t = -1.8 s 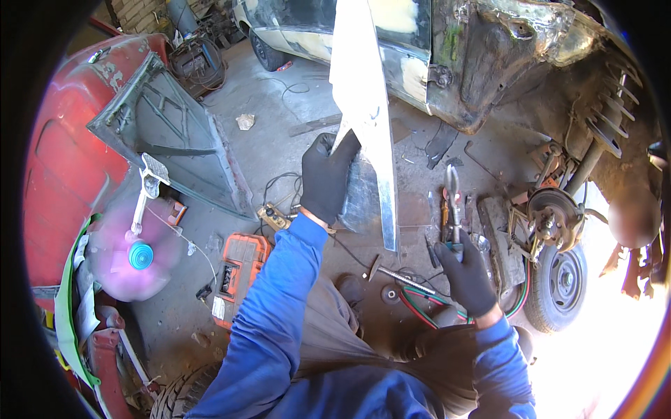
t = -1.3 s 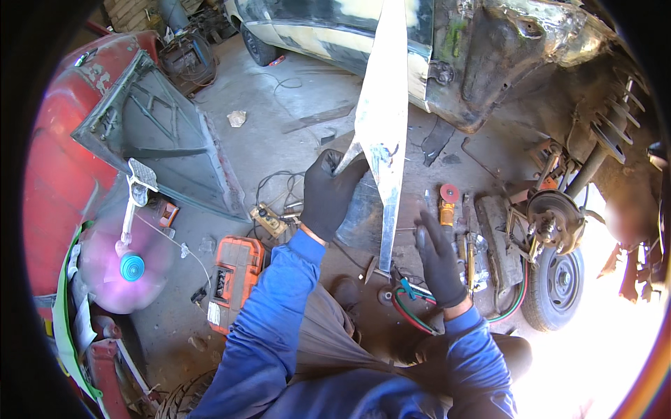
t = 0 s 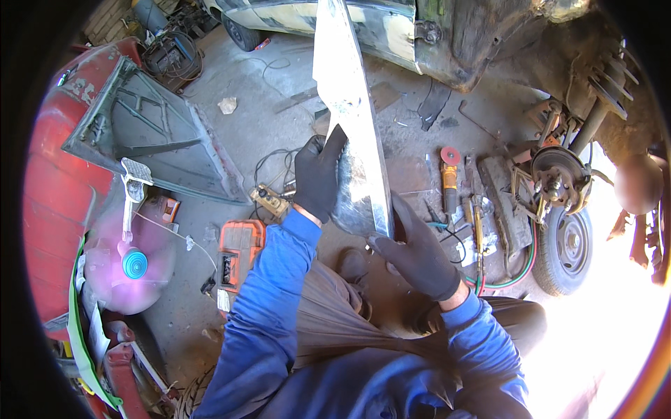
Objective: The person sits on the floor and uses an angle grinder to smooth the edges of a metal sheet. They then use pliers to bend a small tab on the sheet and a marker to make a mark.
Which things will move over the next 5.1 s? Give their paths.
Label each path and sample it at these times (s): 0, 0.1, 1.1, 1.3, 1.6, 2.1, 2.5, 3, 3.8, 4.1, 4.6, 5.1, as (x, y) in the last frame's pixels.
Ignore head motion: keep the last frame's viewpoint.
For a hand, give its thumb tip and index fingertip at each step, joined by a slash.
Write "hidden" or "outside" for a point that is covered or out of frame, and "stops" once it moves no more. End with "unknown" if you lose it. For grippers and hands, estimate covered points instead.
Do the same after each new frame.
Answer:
shiny bent sheet metal panel: (354, 120) (354, 122) (355, 194) (353, 200) (351, 201) (349, 196) (336, 198) (339, 205) stops
steel try square: hidden hidden hidden hidden hidden hidden hidden (284, 229) (284, 229) (291, 235) (294, 225) (298, 208)
left hand: (343, 132)/(346, 149) (343, 133)/(345, 152) (342, 197)/(347, 200) (345, 200)/(350, 201) (349, 203)/(351, 203) (345, 210)/(345, 209) (329, 179)/(339, 175) (271, 188)/(274, 185) (307, 252)/(299, 247) (304, 252)/(298, 248) (300, 259)/(294, 262) (296, 267)/(287, 253)
right hand: (372, 243)/(381, 199) (370, 240)/(379, 196) (351, 268)/(352, 244) (346, 271)/(352, 241) (355, 262)/(355, 244) (387, 246)/(388, 242) (419, 245)/(416, 239) (417, 250)/(419, 252) (461, 238)/(462, 231) (452, 235)/(456, 227) (443, 218)/(442, 216) (430, 224)/(434, 225)

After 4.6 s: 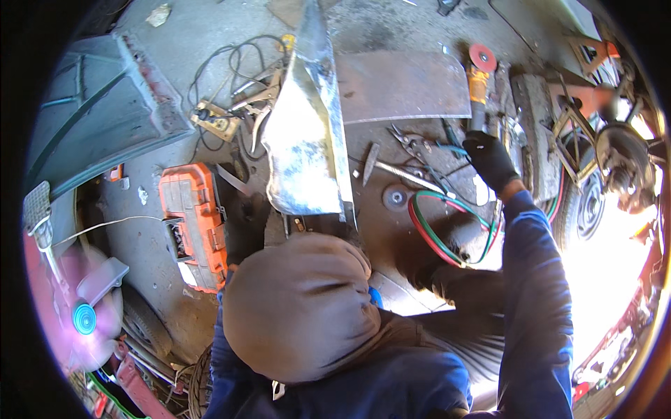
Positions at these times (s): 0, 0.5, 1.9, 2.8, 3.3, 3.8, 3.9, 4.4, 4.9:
shiny bent sheet metal panel: (309, 131) (309, 131) (301, 120) (298, 87) (256, 55) (174, 279) (308, 394) (364, 400) (424, 343)
steel try square: (237, 184) (225, 180) (277, 99) (279, 51) (78, 234) hidden hidden hidden hidden
green-handled screwdriver: (452, 134) hidden (373, 167) (386, 155) (362, 180) (489, 396) (481, 405) (455, 409) (453, 406)
left hand: (263, 204)/(257, 206) (255, 240)/(238, 222) (281, 129)/(282, 135) (265, 86)/(299, 78) (251, 104)/(269, 73) (271, 395)/(286, 261) outside/(350, 362) (357, 405)/(376, 404) (355, 358)/(384, 376)
right hand: (466, 144)/(464, 140) (440, 138)/(444, 139) (354, 179)/(347, 173) (362, 173)/(358, 176) (333, 197)/(335, 192) (424, 365)/(437, 357) (426, 376)/(431, 363) (407, 393)/(423, 384) (415, 393)/(422, 380)

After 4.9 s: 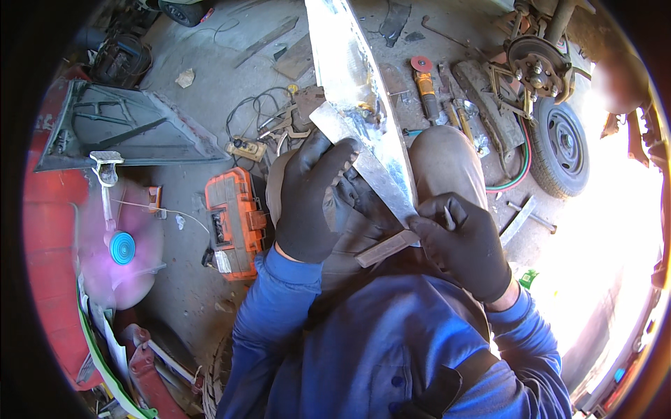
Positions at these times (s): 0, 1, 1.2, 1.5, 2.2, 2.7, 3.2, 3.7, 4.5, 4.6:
shiny bent sheet metal panel: (354, 94) (364, 98) (368, 98) (369, 96) (370, 91) (365, 99) (367, 105) (367, 103) stops
green-handled screwdriver: (449, 217) (457, 224) (460, 222) (463, 219) (460, 217) stops
left hand: (349, 176)/(355, 140) (365, 193)/(364, 143) (362, 192)/(363, 139) (366, 179)/(370, 139) (361, 148)/(379, 134) (361, 156)/(368, 131) (362, 155)/(371, 139) (368, 177)/(373, 138) (361, 155)/(373, 133) (361, 153)/(373, 133)
right hand: (414, 229)/(419, 225) (423, 229)/(424, 226) (427, 227)/(425, 227) (428, 223)/(429, 223) (431, 222)/(430, 222) (423, 221)/(422, 222) (428, 217)/(425, 216) stops

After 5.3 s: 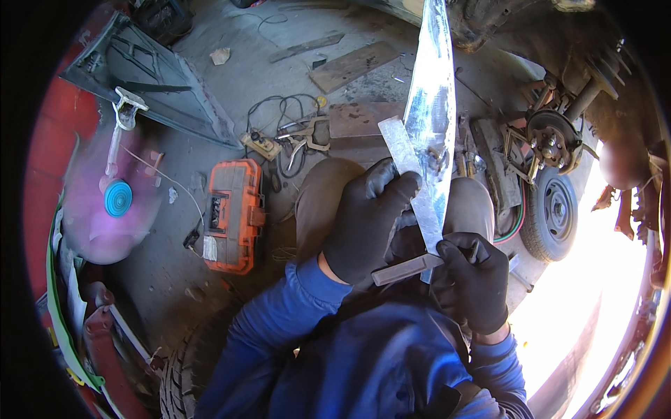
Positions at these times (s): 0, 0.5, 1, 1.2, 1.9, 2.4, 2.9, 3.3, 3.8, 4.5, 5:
shiny bent sheet metal panel: (431, 131) (429, 133) (429, 134) (426, 137) (431, 131) (436, 130) (442, 114) (441, 121) (436, 134) stops
steel try square: (421, 199) (419, 201) (416, 203) (418, 204) (420, 208) (425, 210) (435, 211) (432, 210) (427, 209) stops
green-handled screwdriver: (474, 251) (474, 253) (482, 253) (517, 286) (516, 231) (496, 231) (454, 207) (460, 234) (463, 273) (459, 234) (460, 242)
right hand: (445, 247)/(442, 246) (443, 250)/(440, 248) (454, 250)/(451, 239) (532, 254)/(512, 232) (520, 273)/(524, 220) (467, 272)/(484, 190) (449, 236)/(441, 165) (461, 261)/(445, 197) (463, 300)/(452, 243) (462, 260)/(446, 197) (467, 268)/(444, 206)

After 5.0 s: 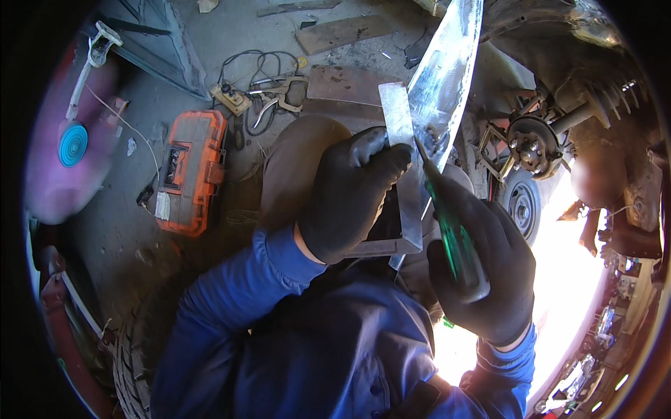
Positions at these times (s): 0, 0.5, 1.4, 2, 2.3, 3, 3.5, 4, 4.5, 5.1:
shiny bent sheet metal panel: (440, 105) (432, 112) (348, 58) (384, 60) (372, 60) (340, 37) outside outside outside outside
steel try square: (408, 183) (406, 183) (350, 74) (310, 138) (313, 137) (319, 134) stops
green-handled screwdriver: (451, 225) (495, 253) (408, 124) (423, 124) (416, 124) (422, 112) (430, 144) (344, 200) (338, 195) (331, 188)
left hand: (407, 155)/(412, 150) (404, 150)/(412, 146) (288, 48)/(302, 51) (296, 127)/(301, 126) (285, 98)/(286, 96) (334, 43)/(338, 39) outside outside outside outside
right hand: (451, 254)/(443, 184) (476, 268)/(487, 210) (384, 157)/(402, 120) (400, 144)/(421, 114) (393, 148)/(416, 113) (394, 143)/(416, 107) (410, 155)/(424, 144) (329, 214)/(333, 204) (321, 218)/(325, 215) (355, 159)/(356, 157)

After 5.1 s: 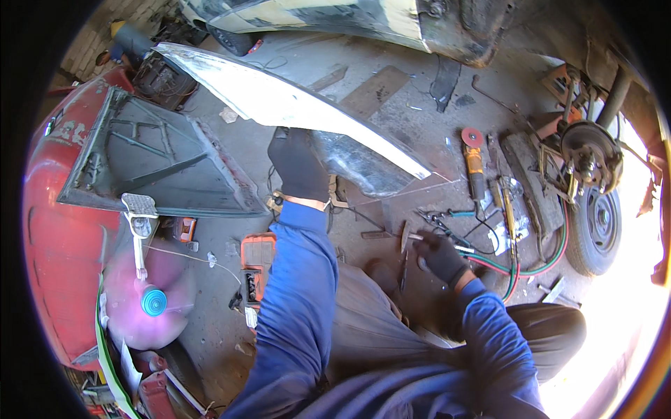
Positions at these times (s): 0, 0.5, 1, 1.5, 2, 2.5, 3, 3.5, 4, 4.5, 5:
shiny bent sheet metal panel: (299, 113) (346, 133) (358, 161) (346, 172) (342, 185) (350, 191) (353, 193) (349, 188) (334, 148) (310, 132) (300, 132)
teal-handled tin snips: (440, 216) (440, 216) (440, 216) (440, 216) (440, 216) (440, 216) (440, 216) (440, 216) (440, 216) (439, 223) (441, 230)
metal-handled hammer: (417, 238) (417, 238) (417, 238) (420, 238) (417, 240) (405, 218) (379, 203) (378, 191) (397, 251) stops
left hand: (294, 115)/(305, 110) (325, 120)/(336, 122) (334, 157)/(338, 137) (321, 170)/(331, 154) (315, 163)/(322, 147) (320, 154)/(321, 144) (320, 153)/(318, 145) (317, 153)/(317, 144) (304, 139)/(297, 123) (287, 127)/(286, 117) (285, 135)/(276, 116)
right hand: (416, 245)/(418, 239) (428, 219)/(441, 174) (419, 194)/(418, 178) (419, 243)/(424, 232) (427, 245)/(429, 236) (414, 234)/(413, 220) (393, 222)/(389, 195) (393, 210)/(389, 189) (424, 237)/(423, 225) (449, 243)/(455, 207) (452, 248)/(458, 222)

